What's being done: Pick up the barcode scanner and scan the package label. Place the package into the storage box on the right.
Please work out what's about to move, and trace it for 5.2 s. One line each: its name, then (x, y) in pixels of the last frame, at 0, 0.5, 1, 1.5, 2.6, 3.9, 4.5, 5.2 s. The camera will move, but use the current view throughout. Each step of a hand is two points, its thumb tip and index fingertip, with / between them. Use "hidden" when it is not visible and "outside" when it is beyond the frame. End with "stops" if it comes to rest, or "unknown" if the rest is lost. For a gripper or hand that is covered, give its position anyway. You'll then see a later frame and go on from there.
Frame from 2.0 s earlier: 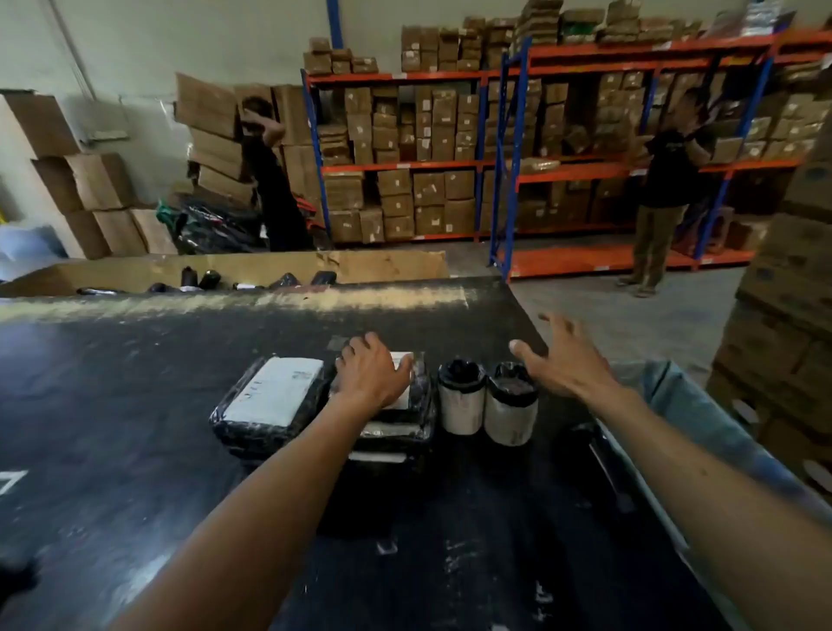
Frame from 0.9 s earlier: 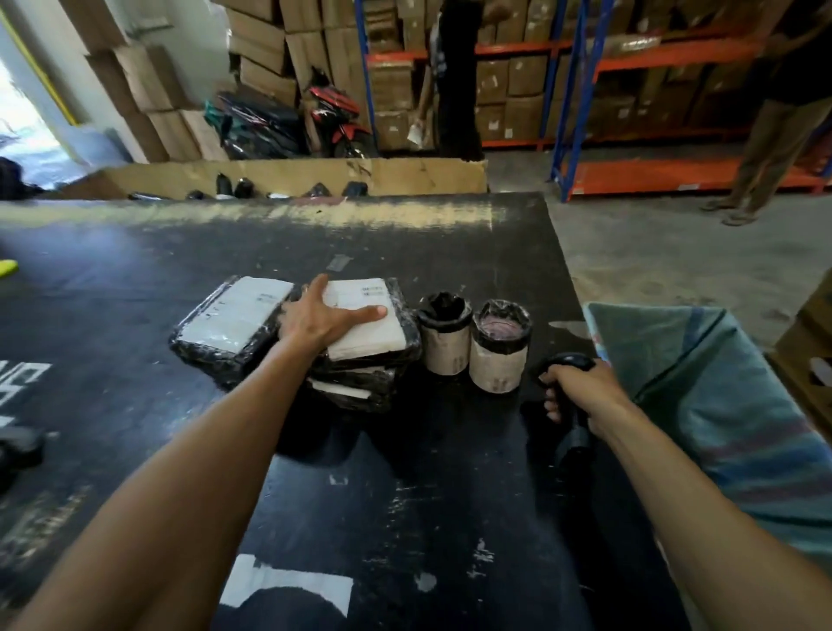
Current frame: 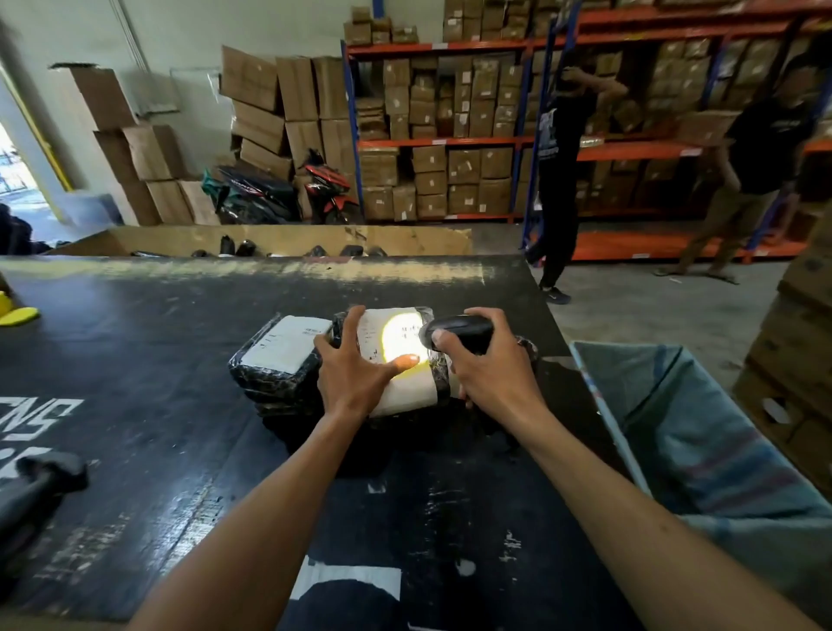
black handheld barcode scanner: (468, 345) (476, 359) (477, 367) (473, 480) (470, 464) stops
black-wrapped package with white label: (393, 362) (389, 370) (389, 368) (353, 382) (653, 349) (583, 456) (597, 448) hidden
left hand: (419, 355)/(365, 309) (418, 365)/(365, 317) (416, 361)/(362, 315) (375, 370)/(316, 335) (631, 312)/(596, 302) (610, 387)/(583, 363) (612, 387)/(583, 361) (578, 319)/(556, 313)
right hand: (437, 334)/(462, 312) (442, 339)/(469, 313) (446, 344)/(476, 322) (443, 450)/(480, 437) (655, 352)/(671, 324) (579, 475)/(592, 443) (606, 453)/(617, 431) (594, 366)/(612, 350)

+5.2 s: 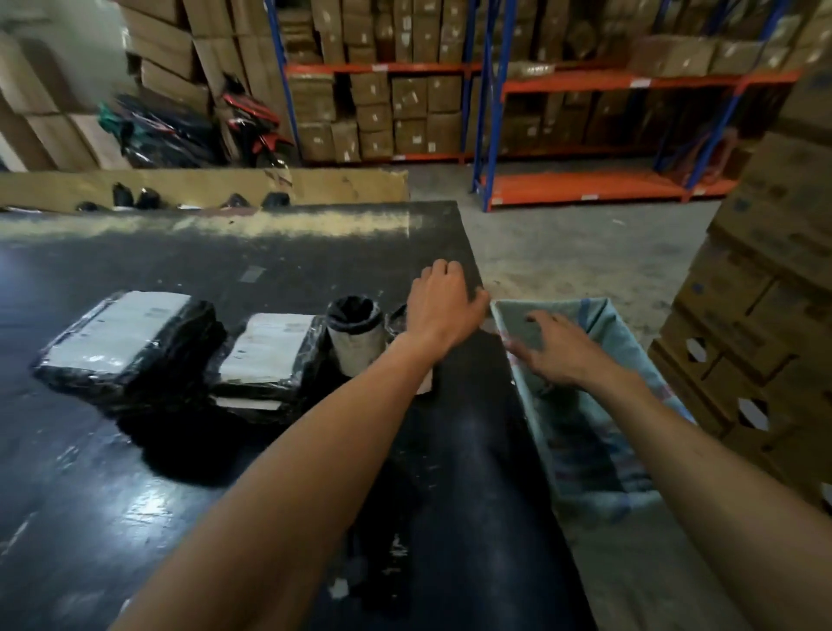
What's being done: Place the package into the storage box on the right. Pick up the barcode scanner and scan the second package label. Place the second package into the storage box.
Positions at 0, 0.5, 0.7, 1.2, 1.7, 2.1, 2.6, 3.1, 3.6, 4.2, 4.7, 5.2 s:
black handheld barcode scanner: (368, 531) (368, 531) (354, 493) (358, 433) (294, 397) (286, 396) (294, 399) (356, 471) (364, 482) stops
black-wrapped package with white label: (269, 354) (274, 353) (273, 358) (272, 367) (242, 389) (231, 388) (226, 392) (194, 396) (224, 375) (543, 320) (571, 425) (529, 461)
left hand: (481, 285)/(458, 277) (287, 346)/(233, 326) (294, 357)/(239, 311) (296, 364)/(246, 318) (269, 386)/(206, 339) (264, 382)/(200, 333) (264, 386)/(198, 333) (236, 385)/(153, 341) (266, 369)/(185, 318) (518, 286)/(500, 265) (545, 362)/(515, 338) (536, 365)/(511, 338)
right hand: (502, 338)/(526, 316) (319, 440)/(363, 403) (321, 468)/(358, 421) (337, 383)/(355, 371) (265, 344)/(301, 317) (251, 339)/(292, 311) (253, 339)/(297, 311) (313, 433)/(358, 412) (338, 408)/(399, 375) (541, 314)/(565, 279) (568, 414)/(576, 393) (530, 462)/(535, 444)

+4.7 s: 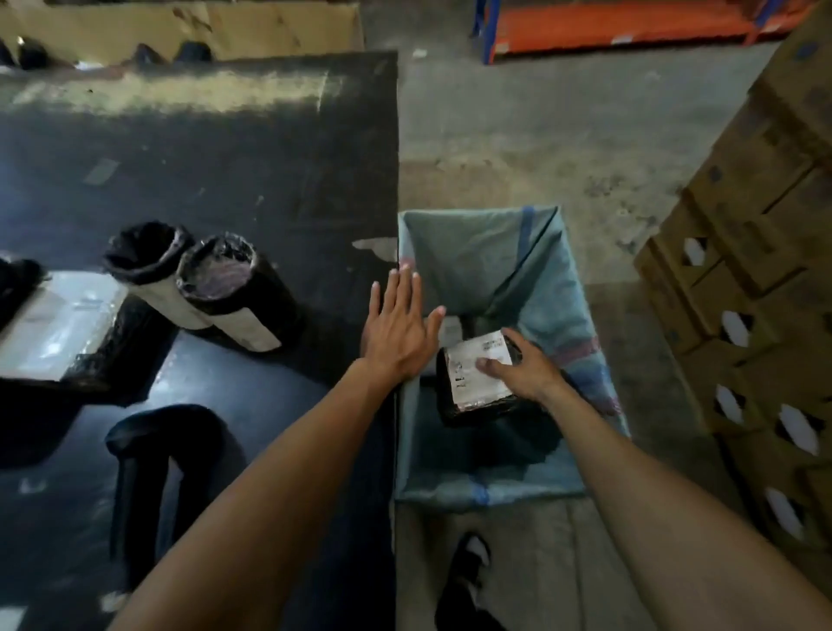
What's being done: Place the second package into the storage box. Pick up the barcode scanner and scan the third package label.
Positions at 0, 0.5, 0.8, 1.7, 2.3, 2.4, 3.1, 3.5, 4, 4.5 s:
black handheld barcode scanner: (143, 475) (143, 475) (143, 475) (143, 475) (143, 475) (143, 475) (154, 479) (57, 446) outside outside
black-wrapped package with white label: (477, 375) (443, 398) (441, 405) stops
black-wrapped package with white label: (65, 328) (65, 328) (65, 328) (65, 328) (65, 328) (65, 328) (84, 340) (65, 352) (15, 372) (2, 373)
left hand: (440, 305)/(411, 268) (432, 307)/(407, 267) (434, 308)/(406, 271) (436, 304)/(402, 261) (172, 216)/(190, 211) (70, 213)/(83, 199) (80, 342)/(26, 293) (57, 359)/(14, 291) (25, 384)/outside (19, 385)/outside
right hand: (475, 361)/(498, 330) (442, 401)/(457, 377) (441, 405)/(468, 376) (448, 351)/(466, 358) (268, 260)/(317, 240) (157, 271)/(213, 254) (94, 440)/(199, 392) (20, 376)/(77, 363) outside outside

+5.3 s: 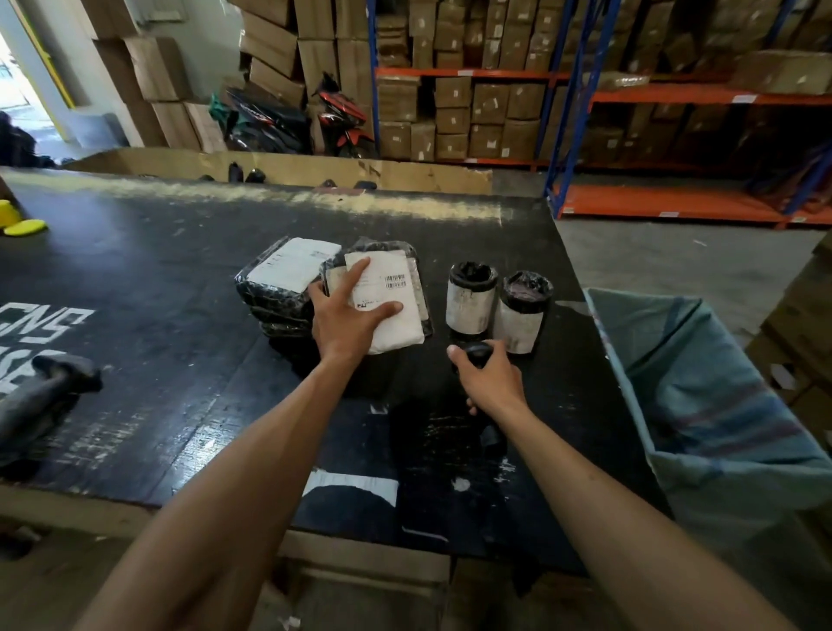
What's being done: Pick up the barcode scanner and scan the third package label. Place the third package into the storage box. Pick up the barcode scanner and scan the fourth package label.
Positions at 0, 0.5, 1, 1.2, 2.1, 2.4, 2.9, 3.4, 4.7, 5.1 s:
black handheld barcode scanner: (482, 384) (488, 425) (481, 401) (481, 401) (481, 401) (481, 401) (481, 401) (481, 401) (481, 401) (482, 418)
black-wrapped package with white label: (381, 299) (410, 293) (576, 289) (647, 305) (599, 389) (583, 390) (584, 394) (601, 386) hidden hidden
black-wrapped package with white label: (289, 269) (289, 269) (289, 269) (289, 269) (289, 269) (289, 269) (289, 269) (289, 269) (289, 269) (306, 270)
left hand: (402, 305)/(368, 262) (431, 297)/(399, 254) (574, 259)/(570, 243) (638, 270)/(635, 265) (613, 340)/(598, 316) (606, 347)/(594, 320) (609, 346)/(597, 318) (609, 346)/(598, 316) (343, 247)/(304, 234) (337, 268)/(292, 239)
right hand: (450, 344)/(477, 346) (462, 358)/(503, 355) (597, 289)/(616, 250) (654, 305)/(687, 268) (602, 383)/(615, 369) (589, 389)/(600, 373) (587, 391)/(598, 377) (609, 393)/(617, 381) (431, 301)/(451, 284) (452, 391)/(480, 355)

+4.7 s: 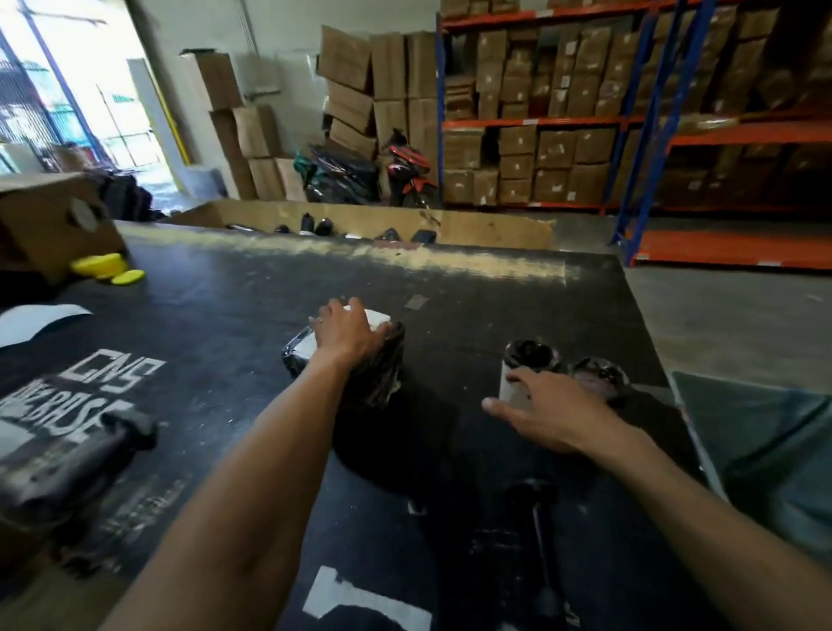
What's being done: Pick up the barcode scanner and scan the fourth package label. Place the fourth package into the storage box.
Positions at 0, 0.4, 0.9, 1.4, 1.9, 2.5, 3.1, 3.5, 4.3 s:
black handheld barcode scanner: (539, 536) (538, 545) (537, 507) (456, 384) (448, 368) (455, 370) (488, 410) (528, 502) (534, 510)
black-wrapped package with white label: (341, 343) (353, 339) (347, 351) (359, 362) (367, 362) (373, 360) (387, 365) (411, 377) (625, 359)
left hand: (391, 323)/(354, 307) (383, 345)/(343, 308) (377, 351)/(332, 313) (383, 360)/(324, 312) (394, 364)/(332, 313) (403, 361)/(344, 309) (419, 366)/(356, 315) (445, 380)/(383, 326) (664, 356)/(591, 292)
right hand: (481, 399)/(505, 372) (502, 502)/(538, 453) (507, 480)/(518, 455) (425, 346)/(440, 346) (408, 325)/(438, 314) (414, 327)/(447, 316) (447, 369)/(481, 356) (494, 458)/(533, 453) (689, 363)/(709, 312)

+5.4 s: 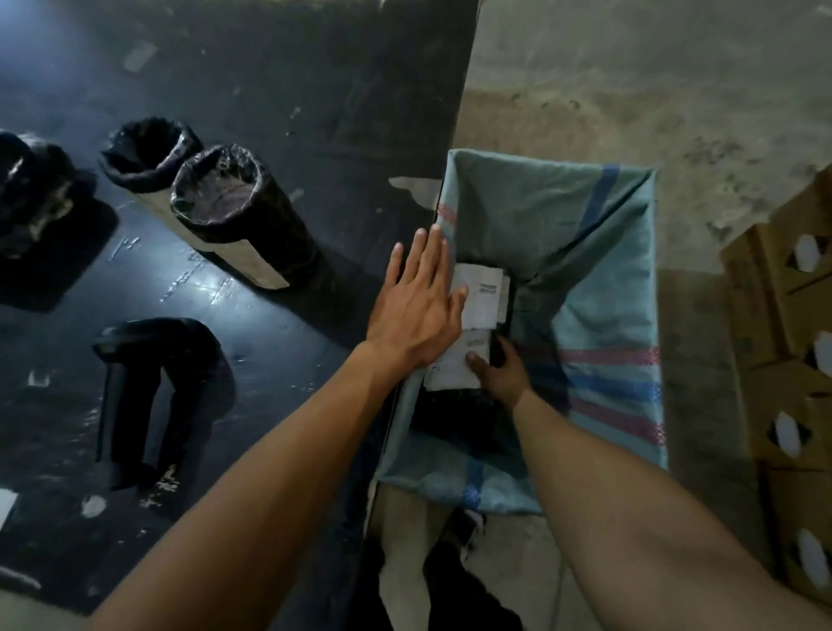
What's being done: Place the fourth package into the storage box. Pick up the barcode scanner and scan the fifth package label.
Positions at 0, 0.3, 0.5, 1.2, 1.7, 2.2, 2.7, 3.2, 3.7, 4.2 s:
black handheld barcode scanner: (130, 384) (130, 384) (130, 384) (130, 384) (130, 384) (130, 384) (130, 403) (60, 380) outside outside
black-wrapped package with white label: (458, 360) (459, 371) (459, 373) (461, 382) hidden hidden hidden hidden hidden hidden
black-wrapped package with white label: (26, 182) (26, 182) (26, 182) (26, 182) (26, 182) (26, 182) (73, 164) (60, 177) (63, 206) (36, 191)
left hand: (460, 284)/(440, 234) (460, 283)/(441, 235) (459, 284)/(440, 237) (457, 284)/(441, 236) (377, 258)/(374, 236) outside outside outside outside outside
right hand: (468, 357)/(487, 339) (471, 371)/(498, 354) (472, 371)/(500, 353) (479, 352)/(496, 336) (415, 282)/(479, 265) outside/(79, 194) (93, 346)/(192, 297) (48, 324)/(117, 307) outside outside

